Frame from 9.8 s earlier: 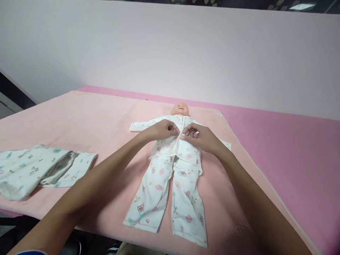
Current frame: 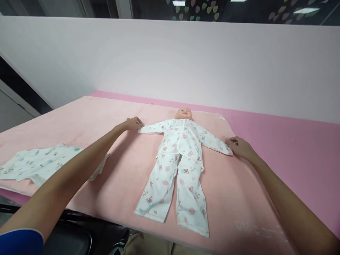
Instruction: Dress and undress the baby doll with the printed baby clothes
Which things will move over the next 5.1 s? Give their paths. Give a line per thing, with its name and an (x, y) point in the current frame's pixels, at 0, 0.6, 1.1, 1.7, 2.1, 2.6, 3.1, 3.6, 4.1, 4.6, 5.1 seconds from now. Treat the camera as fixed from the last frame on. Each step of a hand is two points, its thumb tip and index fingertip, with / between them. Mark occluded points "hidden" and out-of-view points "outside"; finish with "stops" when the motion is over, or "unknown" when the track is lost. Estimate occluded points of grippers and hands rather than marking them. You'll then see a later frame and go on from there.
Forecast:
white baby pants with pink print: (176, 185) (176, 185) (176, 185) (174, 181) (174, 182) (174, 183) (175, 179) (174, 182) (174, 180) (174, 185) (173, 191)
right hand: (225, 139)/(227, 141) (235, 144)/(236, 143) (163, 233)/(166, 223) (158, 221)/(162, 220) (162, 223)/(163, 222) (193, 235)/(197, 224) (196, 239)/(198, 227) (197, 245)/(201, 241) (200, 239)/(199, 223) (204, 245)/(205, 238) (193, 158)/(195, 156)

